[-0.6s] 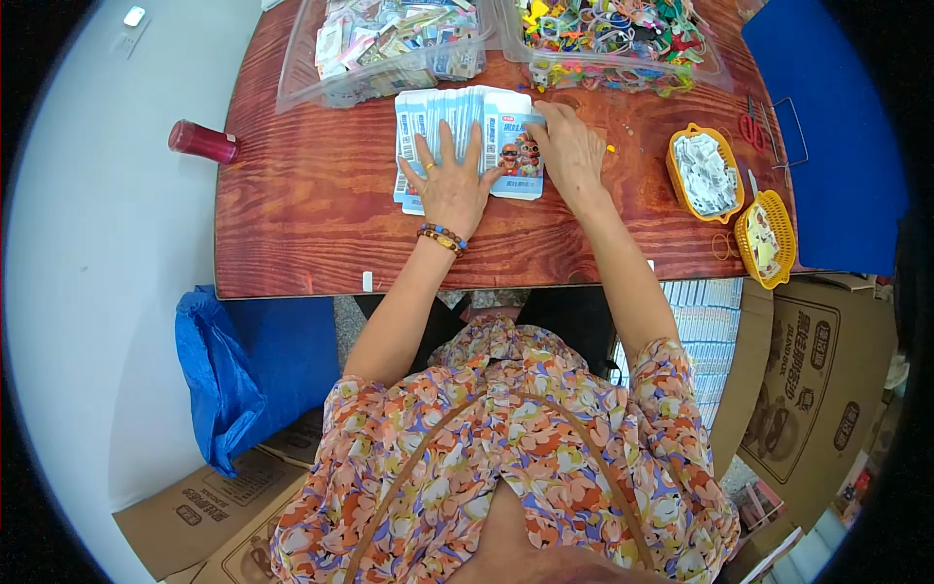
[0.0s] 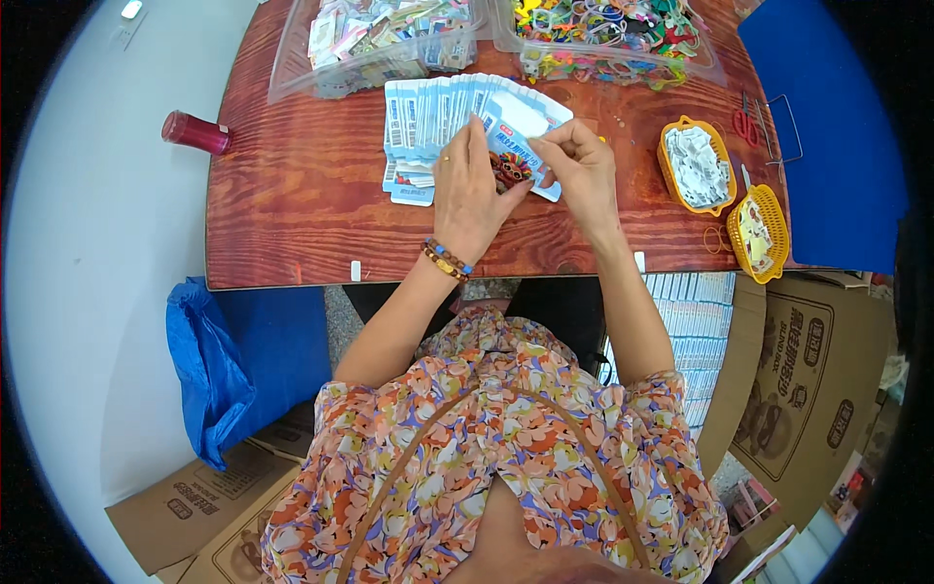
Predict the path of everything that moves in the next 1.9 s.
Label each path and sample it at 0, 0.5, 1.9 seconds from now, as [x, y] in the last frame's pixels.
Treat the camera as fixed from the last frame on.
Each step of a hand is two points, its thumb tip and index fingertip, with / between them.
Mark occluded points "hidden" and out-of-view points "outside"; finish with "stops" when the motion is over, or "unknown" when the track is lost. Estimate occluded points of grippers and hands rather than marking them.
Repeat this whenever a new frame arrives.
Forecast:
blue cartoon-printed carton: [508, 159] [475, 183] [498, 257]
left hand: [527, 187]/[475, 119] [495, 207]/[453, 160] [492, 261]/[473, 207]
right hand: [532, 141]/[539, 147] [523, 178]/[533, 148] [517, 210]/[501, 201]

